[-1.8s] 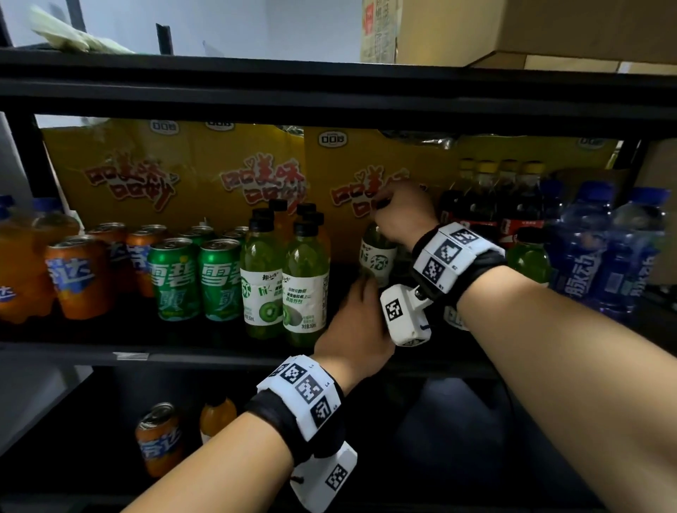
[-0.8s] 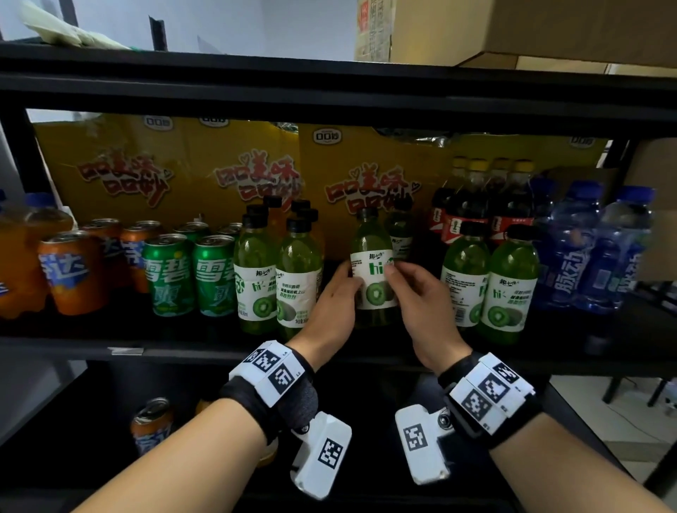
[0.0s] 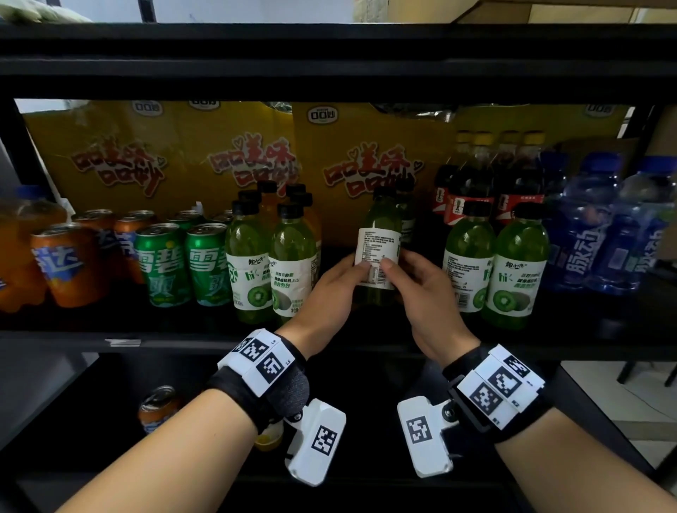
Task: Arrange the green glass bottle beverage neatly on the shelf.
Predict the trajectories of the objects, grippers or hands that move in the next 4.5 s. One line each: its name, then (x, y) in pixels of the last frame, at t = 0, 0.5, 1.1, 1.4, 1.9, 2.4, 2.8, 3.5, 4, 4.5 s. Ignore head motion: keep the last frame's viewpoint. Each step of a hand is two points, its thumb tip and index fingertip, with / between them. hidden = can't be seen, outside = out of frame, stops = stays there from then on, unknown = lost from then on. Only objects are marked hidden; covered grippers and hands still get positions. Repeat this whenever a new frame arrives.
green kiwi juice bottle: (379, 250) (376, 254) (373, 248) (377, 247) (374, 246) (383, 264) (382, 255) (391, 262) (385, 230) (332, 231)
left hand: (368, 263)/(375, 249) (368, 264)/(371, 247) (378, 262)/(371, 244) (375, 266)/(361, 236) (386, 273)/(362, 233) (374, 222)/(388, 252) (388, 252)/(370, 235) (389, 263)/(372, 206) (387, 248)/(363, 207) (308, 199)/(291, 211)
right hand: (384, 260)/(386, 248) (385, 257)/(384, 246) (386, 258)/(382, 249) (387, 256)/(390, 247) (388, 258)/(388, 246) (399, 226)/(387, 262) (392, 229)/(392, 230) (375, 276)/(392, 217) (360, 217)/(380, 199) (327, 215)/(339, 202)

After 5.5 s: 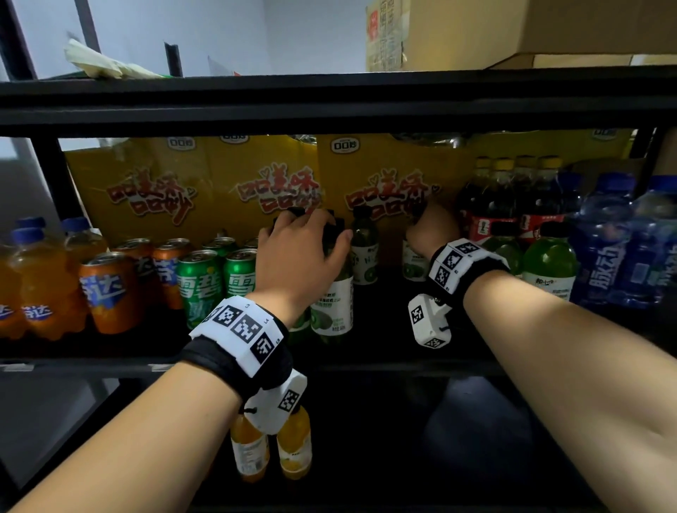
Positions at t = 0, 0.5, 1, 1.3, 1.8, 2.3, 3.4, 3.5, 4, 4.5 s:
green kiwi juice bottle: (416, 250) (426, 268) (413, 275) (405, 278) (422, 268) (418, 265) (417, 263) (417, 262) (419, 263) (416, 268)
left hand: (347, 230)/(331, 228) (413, 233)/(411, 197) (416, 278)/(404, 257) (390, 266)/(394, 259) (400, 279)/(410, 274) (407, 279)/(396, 262) (396, 280)/(400, 265) (393, 282)/(396, 264) (404, 282)/(401, 266) (389, 289)/(394, 270)
right hand: (412, 224)/(427, 206) (408, 223)/(406, 211) (414, 261)/(412, 253) (395, 299)/(400, 270) (417, 283)/(414, 270) (414, 286)/(412, 270) (418, 286)/(425, 267) (417, 286)/(426, 269) (419, 286)/(421, 267) (413, 292)/(424, 274)

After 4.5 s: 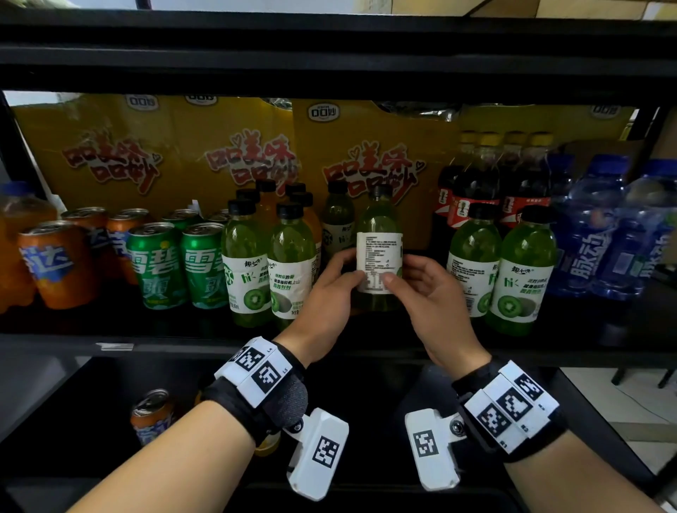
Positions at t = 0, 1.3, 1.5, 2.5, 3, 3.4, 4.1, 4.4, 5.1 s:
green kiwi juice bottle: (379, 251) (387, 252) (385, 255) (404, 273) (394, 211) (379, 225) (375, 209) hidden hidden
green kiwi juice bottle: (248, 267) (248, 267) (248, 267) (248, 267) (248, 267) (248, 267) (238, 274) (270, 264) (341, 240)
green kiwi juice bottle: (291, 269) (291, 269) (291, 269) (291, 269) (291, 269) (291, 269) (288, 276) (338, 265) (380, 239)
left hand: (358, 271)/(366, 251) (372, 266)/(377, 236) (378, 263)/(372, 242) (386, 299)/(392, 241) (375, 228)/(361, 177) (311, 203)/(296, 204) (260, 213)/(267, 196) (301, 197)/(305, 185) (363, 200)/(363, 190)
right hand: (383, 275)/(396, 257) (398, 261)/(391, 254) (394, 258)/(391, 258) (379, 298)/(400, 239) (371, 227)/(410, 185) (365, 235)/(379, 208) (264, 217)/(281, 212) (323, 207)/(325, 203) (365, 249)/(389, 227)

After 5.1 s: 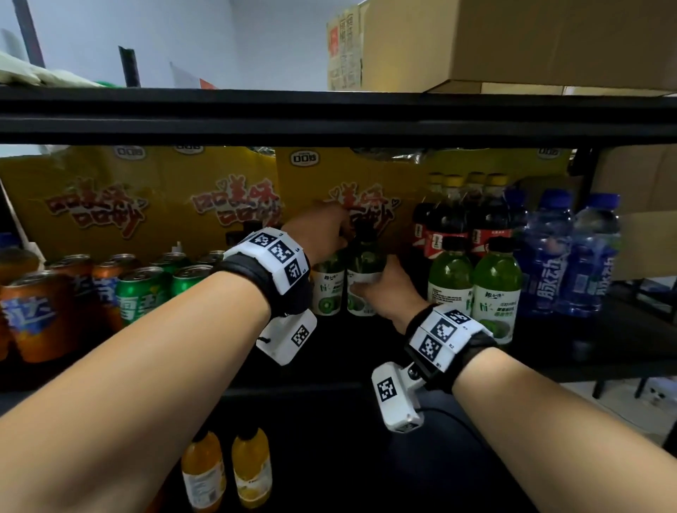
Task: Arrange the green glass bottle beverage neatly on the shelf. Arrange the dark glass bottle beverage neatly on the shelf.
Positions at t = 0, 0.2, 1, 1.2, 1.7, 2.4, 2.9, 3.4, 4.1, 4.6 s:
green kiwi juice bottle: (329, 277) (325, 275) (317, 232) stops
green kiwi juice bottle: (364, 272) (362, 270) (370, 252) stops
green kiwi juice bottle: (451, 280) (451, 280) (454, 296) (443, 294) (350, 293) (322, 270) (326, 291) stops
green kiwi juice bottle: (496, 294) (496, 294) (493, 297) (485, 296) (390, 289) (365, 285) stops
cola bottle with yellow cap: (449, 226) (449, 226) (449, 226) (449, 226) (449, 226) (449, 226) (450, 249) (469, 243) (486, 240) (486, 241)
left hand: (346, 238)/(345, 228) (342, 237)/(337, 237) (470, 292)/(427, 256) (451, 292)/(420, 263) (361, 289)/(338, 266) (352, 294)/(345, 292) (444, 280)/(421, 258) (462, 282)/(442, 262) (489, 295)/(463, 259) (482, 294)/(446, 260)
right hand: (350, 282)/(372, 260) (348, 281)/(370, 259) (481, 295)/(507, 273) (463, 308)/(487, 286) (373, 305)/(394, 283) (353, 317)/(371, 284) (453, 285)/(459, 265) (449, 262)/(458, 242) (457, 251)/(464, 230) (453, 256)/(457, 234)

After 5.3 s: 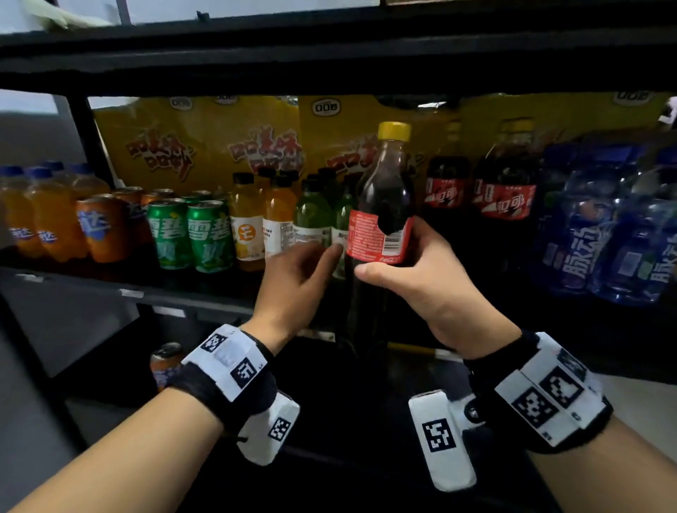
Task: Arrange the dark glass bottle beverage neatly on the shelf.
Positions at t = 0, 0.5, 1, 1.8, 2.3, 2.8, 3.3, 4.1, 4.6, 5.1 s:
cola bottle with yellow cap: (379, 241) (284, 352) (298, 385) (290, 373) (300, 383) stops
cola bottle with yellow cap: (505, 201) (505, 201) (505, 201) (505, 201) (505, 201) (501, 206) (497, 211) (460, 196) (448, 202) (454, 198)
left hand: (336, 246)/(336, 265) (269, 305)/(270, 294) (266, 290)/(274, 287) (270, 291)/(277, 289) (379, 302)/(377, 282) (439, 289)/(431, 267) (449, 287)/(434, 256) (461, 249)/(468, 232) (445, 250)/(452, 230) (454, 260)/(459, 231)
right hand: (353, 272)/(370, 226) (274, 393)/(286, 329) (287, 418)/(298, 365) (285, 382)/(299, 352) (369, 379)/(373, 358) (498, 230)/(522, 216) (474, 223)/(506, 209) (450, 210)/(463, 194) (436, 211)/(457, 193) (443, 211)/(462, 186)

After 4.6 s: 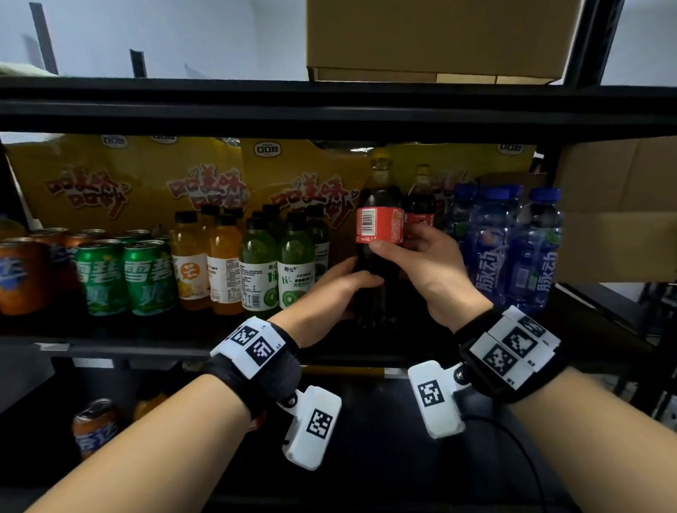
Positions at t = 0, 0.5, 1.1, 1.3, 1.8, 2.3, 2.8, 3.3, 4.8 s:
cola bottle with yellow cap: (380, 235) (384, 232) (385, 246) (384, 272) (390, 284) (385, 248) (371, 244) (355, 237) (336, 219)
cola bottle with yellow cap: (421, 212) (421, 212) (421, 212) (421, 212) (421, 212) (421, 212) (421, 212) (421, 212) (400, 231)
left hand: (380, 277)/(385, 259) (388, 285)/(390, 260) (388, 281)/(405, 281) (389, 237)/(415, 272) (404, 246)/(418, 286) (385, 287)/(378, 246) (379, 283)/(372, 243) (373, 210)/(346, 153) (399, 235)/(380, 210)
right hand: (370, 243)/(386, 228) (375, 243)/(390, 222) (387, 224)/(393, 220) (397, 218)/(386, 243) (399, 224)/(385, 269) (368, 283)/(380, 231) (359, 280)/(378, 216) (339, 252)/(353, 225) (393, 197)/(406, 191)

